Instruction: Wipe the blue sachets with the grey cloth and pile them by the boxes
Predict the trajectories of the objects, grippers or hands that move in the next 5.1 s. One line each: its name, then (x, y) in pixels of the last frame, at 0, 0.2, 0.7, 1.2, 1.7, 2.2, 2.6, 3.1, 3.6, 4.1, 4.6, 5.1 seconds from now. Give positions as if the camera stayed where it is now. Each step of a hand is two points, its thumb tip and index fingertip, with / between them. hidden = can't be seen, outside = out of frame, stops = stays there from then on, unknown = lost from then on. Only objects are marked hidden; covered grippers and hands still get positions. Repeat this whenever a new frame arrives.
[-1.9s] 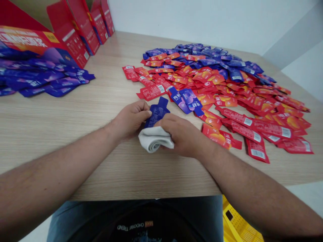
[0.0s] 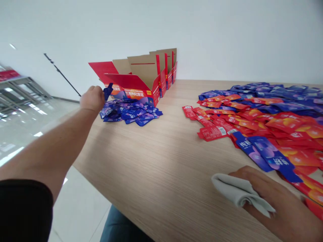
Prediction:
folded grey cloth: (241, 194) (243, 196) (234, 192) (226, 187) (219, 187) (217, 189) (227, 203) (232, 183) (235, 183) (226, 199) (228, 186) (225, 192)
blue sachet: (252, 151) (252, 151) (252, 151) (252, 151) (252, 151) (257, 153) (220, 152) (224, 191) (223, 188) (217, 177) (217, 187) (216, 177)
left hand: (110, 90)/(101, 97) (112, 91)/(105, 97) (120, 98)/(115, 99) (152, 124)/(153, 121) (233, 131)/(227, 130) (240, 136)/(240, 138) (212, 132)/(213, 131) (222, 163)/(219, 163) (223, 160)/(216, 162) stops

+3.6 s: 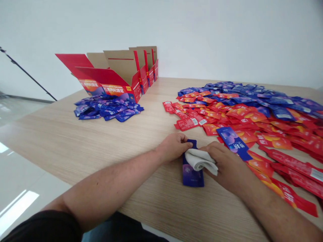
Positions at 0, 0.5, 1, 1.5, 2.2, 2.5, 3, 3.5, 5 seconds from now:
folded grey cloth: (201, 161) (194, 176) (196, 165) (194, 170) (196, 163) (196, 165) (192, 176) (198, 159) (195, 167)
blue sachet: (192, 167) (188, 159) (188, 167) (187, 160) (187, 166) (186, 166) (186, 160) (189, 163) (189, 165)
right hand: (203, 164)/(194, 158) (198, 173)/(189, 168) (198, 168)/(191, 161) (197, 171)/(189, 163) (197, 168)/(190, 160) (197, 168)/(191, 161) (197, 172)/(188, 166) (198, 164)/(195, 158) (197, 166)/(194, 158)

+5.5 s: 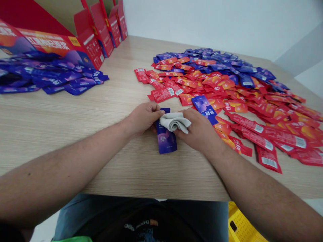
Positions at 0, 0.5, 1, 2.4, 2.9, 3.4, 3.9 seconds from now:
folded grey cloth: (175, 122) (178, 117) (174, 126) (170, 132) (170, 134) (170, 147) (198, 103)
blue sachet: (166, 133) (170, 129) (169, 129) (165, 121) (165, 121) (165, 121) (173, 120)
left hand: (165, 114)/(161, 116) (167, 116)/(169, 117) (165, 115)/(164, 117) (163, 112)/(162, 112) (164, 111)/(163, 111) (164, 111)/(163, 111) (167, 107)/(163, 110)
right hand: (172, 129)/(173, 124) (174, 122)/(175, 116) (173, 130)/(173, 125) (171, 136)/(168, 131) (171, 138)/(168, 132) (171, 144)/(167, 141) (185, 105)/(183, 102)

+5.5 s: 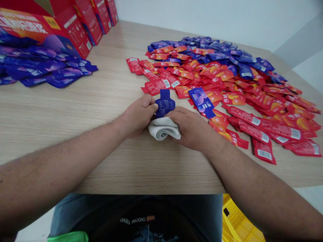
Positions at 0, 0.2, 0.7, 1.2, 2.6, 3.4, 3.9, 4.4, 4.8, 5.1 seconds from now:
folded grey cloth: (164, 129) (160, 139) (168, 118) (171, 115) (167, 118) (172, 114) (161, 133) (183, 107) (178, 116) (177, 120)
blue sachet: (164, 110) (164, 111) (161, 107) (162, 115) (159, 117) (159, 124) (161, 113) (141, 94) outside outside
left hand: (161, 109)/(157, 108) (160, 109)/(159, 106) (159, 106)/(160, 102) (160, 110)/(157, 106) (159, 110)/(156, 105) (163, 113)/(159, 111) (160, 112)/(157, 109) (133, 85)/(129, 85) outside outside
right hand: (166, 131)/(163, 126) (164, 135)/(162, 131) (166, 126)/(167, 120) (168, 120)/(168, 113) (164, 127)/(164, 121) (168, 117)/(169, 110) (162, 134)/(160, 127) (175, 111)/(171, 101) (174, 119)/(173, 114) (170, 123)/(168, 118)

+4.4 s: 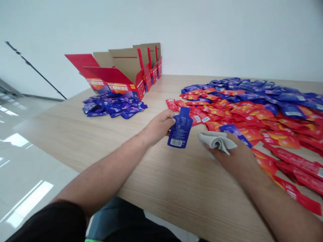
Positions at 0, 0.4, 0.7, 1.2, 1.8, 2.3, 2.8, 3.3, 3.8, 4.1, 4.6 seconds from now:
folded grey cloth: (217, 143) (212, 150) (210, 154) (210, 154) (189, 168) (184, 166) (184, 167) (199, 148) (204, 142) (196, 162) (212, 140)
blue sachet: (181, 129) (114, 100) (87, 85) (113, 94) hidden hidden hidden hidden hidden hidden hidden
blue sachet: (236, 135) (236, 135) (236, 135) (236, 135) (236, 135) (236, 135) (222, 136) (189, 140) (192, 149) (194, 143) (192, 154)
left hand: (176, 122)/(174, 122) (107, 95)/(106, 97) (84, 84)/(79, 87) (111, 93)/(111, 92) (187, 127)/(187, 127) (236, 145)/(252, 142) (223, 137)/(221, 137) (195, 126)/(190, 128) (192, 139)/(190, 140) (192, 136)/(190, 139) (193, 142)/(191, 143)
right hand: (208, 145)/(204, 136) (207, 152)/(206, 147) (203, 155)/(201, 150) (203, 155)/(201, 151) (191, 172)/(189, 164) (188, 172)/(187, 164) (187, 172)/(188, 164) (199, 153)/(199, 143) (203, 146)/(204, 142) (200, 159)/(196, 152) (204, 146)/(203, 140)

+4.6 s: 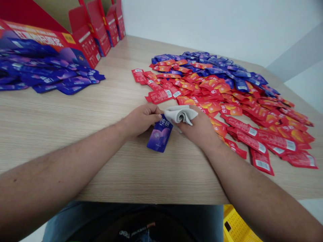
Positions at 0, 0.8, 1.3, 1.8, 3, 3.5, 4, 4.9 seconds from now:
folded grey cloth: (181, 116) (167, 131) (163, 134) (168, 132) (162, 153) (191, 108) (181, 115) (183, 114)
blue sachet: (160, 132) (162, 125) (161, 122) (162, 123) (162, 124) (166, 118) (165, 123) (168, 130)
left hand: (162, 119)/(159, 121) (162, 115)/(159, 117) (160, 114)/(157, 116) (161, 114)/(158, 116) (161, 114)/(158, 114) (162, 106)/(157, 109) (165, 110)/(166, 111) (170, 119)/(164, 120)
right hand: (173, 123)/(173, 116) (167, 133)/(167, 127) (166, 136)/(164, 131) (167, 135)/(165, 129) (165, 147)/(159, 145) (180, 109)/(177, 105) (170, 117)/(171, 110) (172, 121)/(172, 113)

